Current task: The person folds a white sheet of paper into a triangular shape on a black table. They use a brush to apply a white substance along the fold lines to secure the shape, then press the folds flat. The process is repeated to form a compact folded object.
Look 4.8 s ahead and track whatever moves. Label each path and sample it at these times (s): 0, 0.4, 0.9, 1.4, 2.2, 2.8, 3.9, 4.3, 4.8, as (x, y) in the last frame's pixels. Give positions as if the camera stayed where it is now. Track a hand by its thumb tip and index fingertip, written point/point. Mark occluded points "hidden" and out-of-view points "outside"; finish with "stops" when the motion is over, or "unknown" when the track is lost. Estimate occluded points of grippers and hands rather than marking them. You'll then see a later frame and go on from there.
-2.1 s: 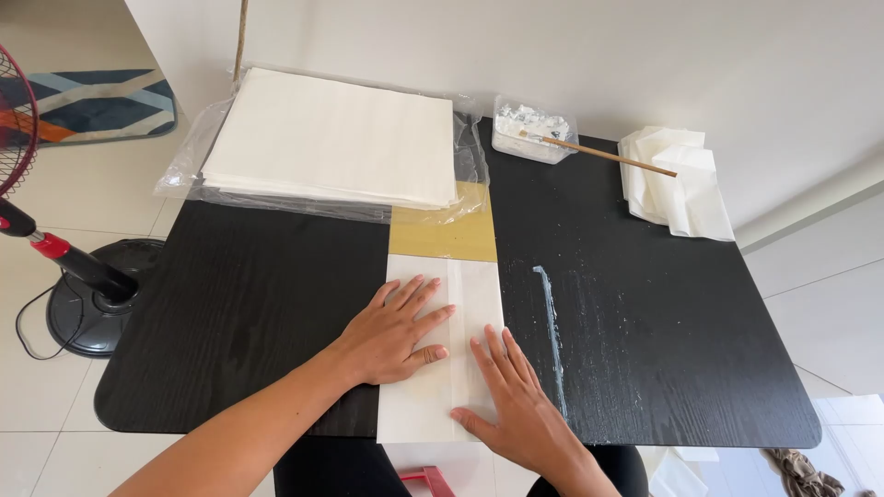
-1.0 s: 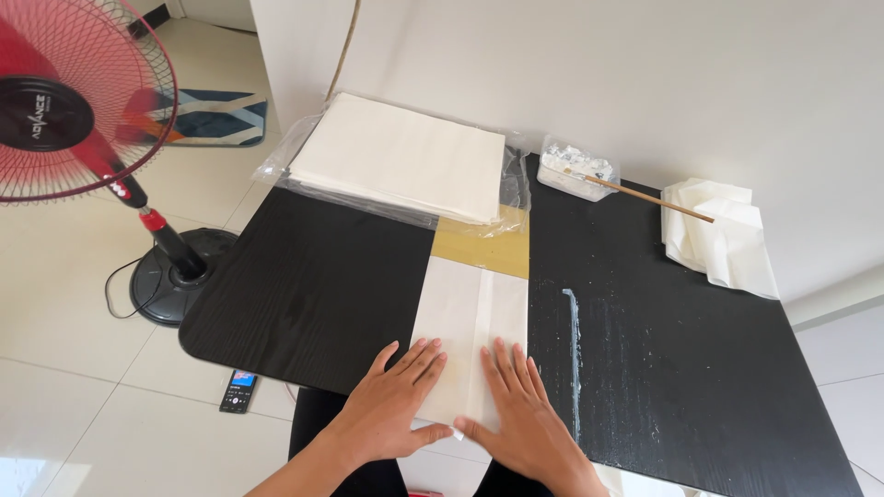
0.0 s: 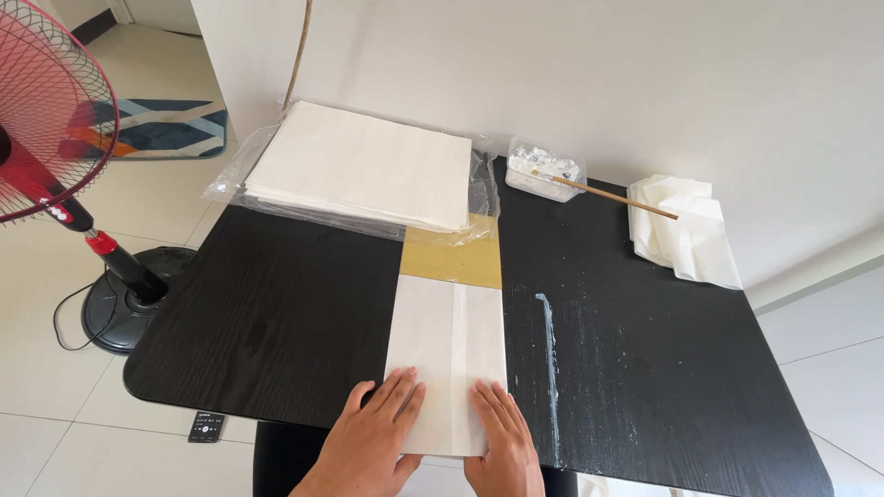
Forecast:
left hand: (424, 454)/(425, 389) (420, 456)/(427, 400) (406, 407)/(433, 370) (415, 394)/(428, 363) (431, 377)/(423, 375) (449, 413)/(430, 412) (428, 401)/(452, 369) (426, 404)/(437, 385) (429, 394)/(430, 379)
right hand: (484, 441)/(474, 388) (487, 457)/(473, 399) (490, 424)/(477, 389) (476, 410)/(474, 387) (483, 397)/(485, 373) (501, 390)/(482, 374) (474, 410)/(471, 372) (467, 410)/(462, 370) (453, 395)/(452, 357)

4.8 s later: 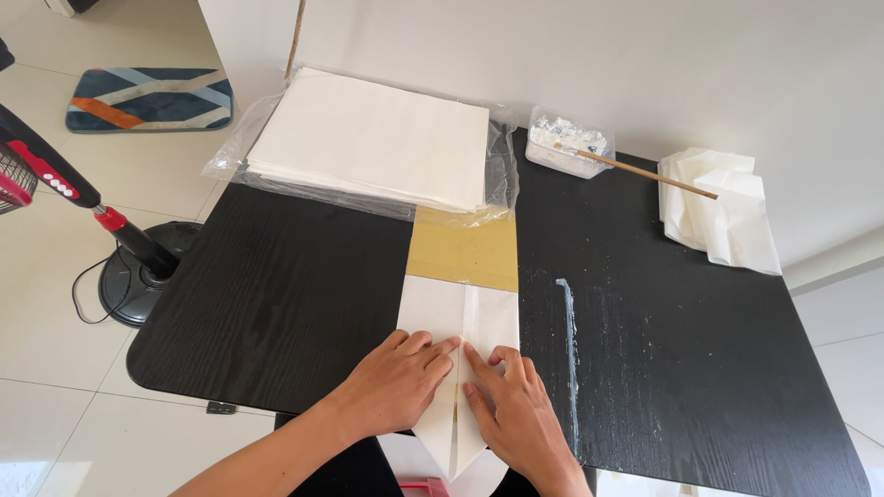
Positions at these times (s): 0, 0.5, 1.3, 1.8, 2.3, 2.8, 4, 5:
white paper sheet folded into a bag: (460, 366) (459, 366) (460, 355) (464, 353) (468, 333) (467, 336) stops
yellow cardboard template: (464, 253) (464, 253) (464, 253) (467, 242) (473, 230) stops
left hand: (443, 384)/(445, 368) (445, 382)/(447, 365) (446, 360)/(458, 323) (461, 440)/(443, 346) (464, 413)/(446, 322) (468, 428)/(446, 319) (455, 383)/(446, 310) (435, 333)/(440, 336)
right hand: (468, 387)/(468, 346) (467, 380)/(463, 339) (480, 389)/(476, 352) (454, 441)/(487, 357) (461, 411)/(491, 335) (446, 446)/(492, 335) (469, 352)/(475, 313) (480, 347)/(483, 340)

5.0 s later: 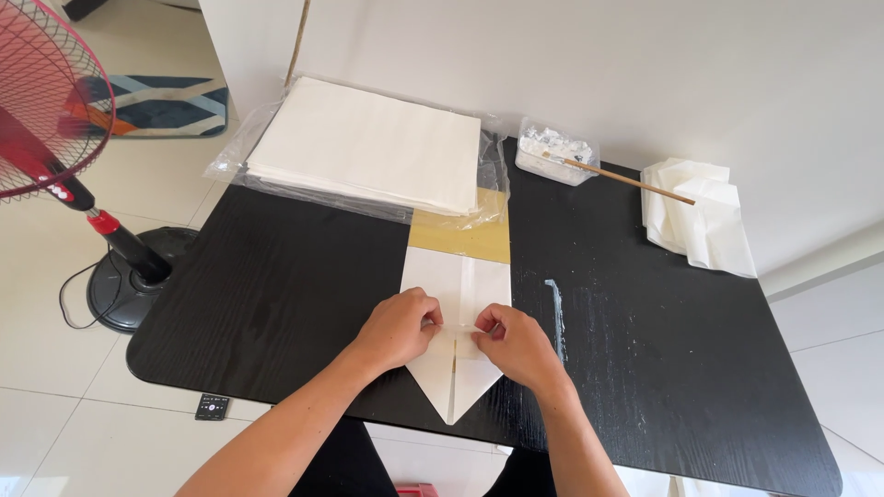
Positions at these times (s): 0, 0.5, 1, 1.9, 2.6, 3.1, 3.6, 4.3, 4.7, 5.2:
wooden-handled glue brush: (619, 177) (619, 177) (619, 177) (619, 177) (625, 157) (655, 145) (672, 141) (537, 204) (528, 205) (538, 197)
left hand: (430, 328)/(436, 331) (445, 342)/(444, 343) (440, 381)/(455, 348) (451, 405)/(453, 353) (450, 363)/(446, 335) (426, 337)/(420, 311) (443, 335)/(435, 322) (446, 314)/(441, 316) stops
right hand: (474, 341)/(477, 335) (472, 346)/(476, 345) (472, 368)/(463, 349) (475, 386)/(460, 362) (621, 154)/(621, 166) (639, 138)/(642, 141) (664, 133)/(652, 152) (508, 271)/(502, 258) (500, 266)/(491, 253) (504, 262)/(499, 247)

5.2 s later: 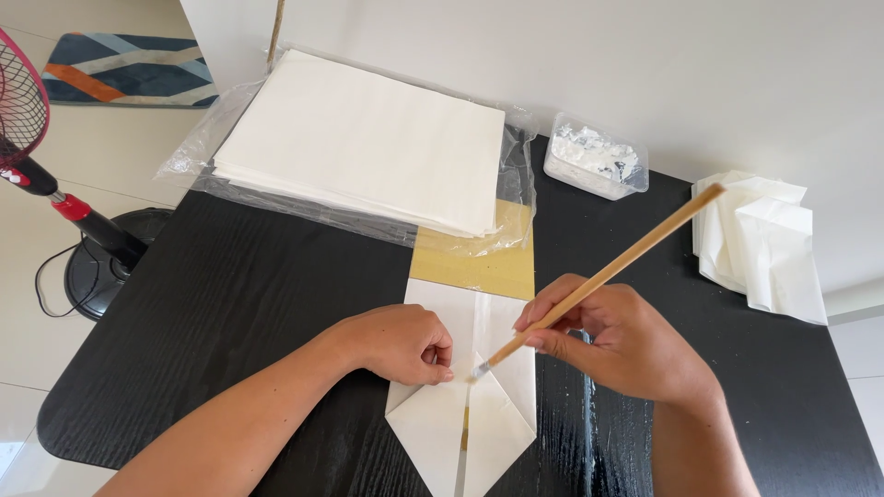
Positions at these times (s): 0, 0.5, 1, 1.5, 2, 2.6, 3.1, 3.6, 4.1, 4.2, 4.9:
wooden-handled glue brush: (594, 284) (576, 279) (580, 282) (601, 271) (568, 280) (575, 272) (592, 271) (577, 287) (558, 293) stops
right hand: (528, 342)/(522, 320) (519, 328)/(514, 311) (530, 338)/(524, 316) (549, 325)/(554, 300) (521, 328)/(539, 308) (522, 318)/(544, 300) (534, 317)/(554, 302) (529, 336)/(547, 319) (521, 339)/(537, 321) (513, 340)/(529, 322) (508, 345)/(520, 326)

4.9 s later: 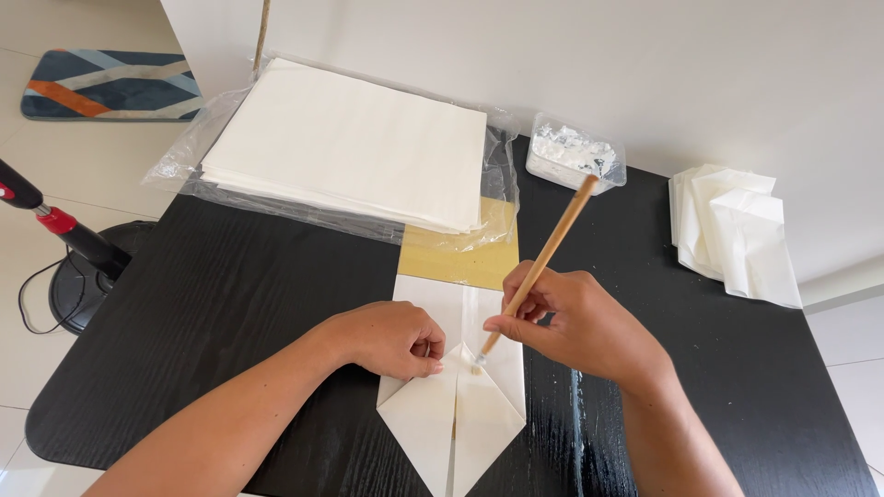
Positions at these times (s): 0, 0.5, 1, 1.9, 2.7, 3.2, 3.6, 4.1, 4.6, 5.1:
white paper sheet folded into a bag: (454, 378) (452, 377) (453, 377) (453, 377) (454, 375) (458, 357) (461, 334) (461, 338) (459, 343) (460, 331)
wooden-handled glue brush: (535, 275) (538, 286) (556, 279) (562, 278) (564, 281) (678, 163) (653, 149) (705, 151) (663, 156) (700, 139)
left hand: (431, 369)/(427, 372) (426, 371)/(419, 377) (418, 385)/(408, 384) (423, 386)/(402, 387) (425, 386)/(405, 386) (423, 388)/(402, 385) (418, 386)/(399, 381) (423, 385)/(405, 383) (426, 386)/(406, 384) (417, 386)/(406, 384)
right hand: (496, 332)/(506, 313) (507, 342)/(513, 325) (507, 340)/(513, 324) (512, 336)/(529, 336) (490, 327)/(502, 307) (637, 160)/(639, 158) (625, 152)/(621, 152) (663, 142)/(666, 147) (632, 153)/(627, 155) (651, 138)/(654, 141)

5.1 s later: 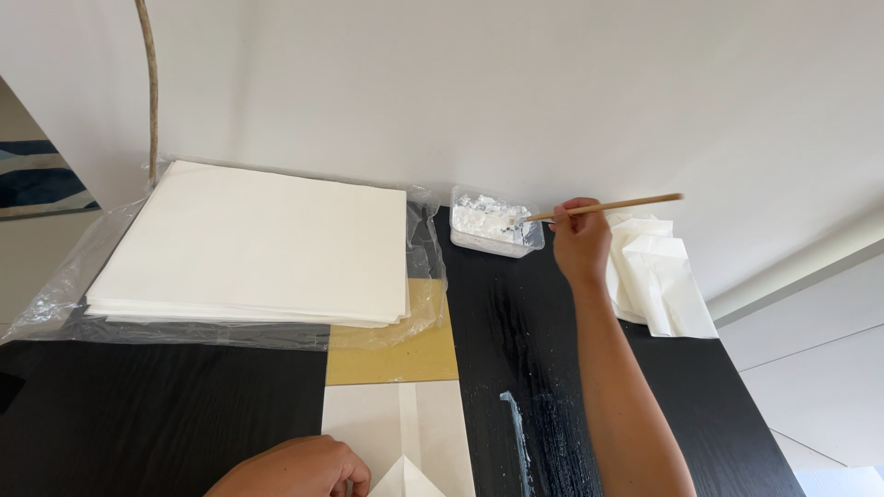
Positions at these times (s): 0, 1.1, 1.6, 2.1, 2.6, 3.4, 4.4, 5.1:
white paper sheet folded into a bag: (398, 445) outside outside outside outside stops
wooden-handled glue brush: (602, 207) (422, 399) (450, 387) (437, 398) (443, 386) (430, 393) (420, 421) (440, 392)
right hand: (560, 209)/(563, 211) (403, 477)/(396, 455) (402, 467)/(401, 455) (391, 456)/(394, 450) (400, 446)/(397, 439) (389, 461)/(387, 456) (369, 482)/(363, 478) (383, 471)/(389, 453)

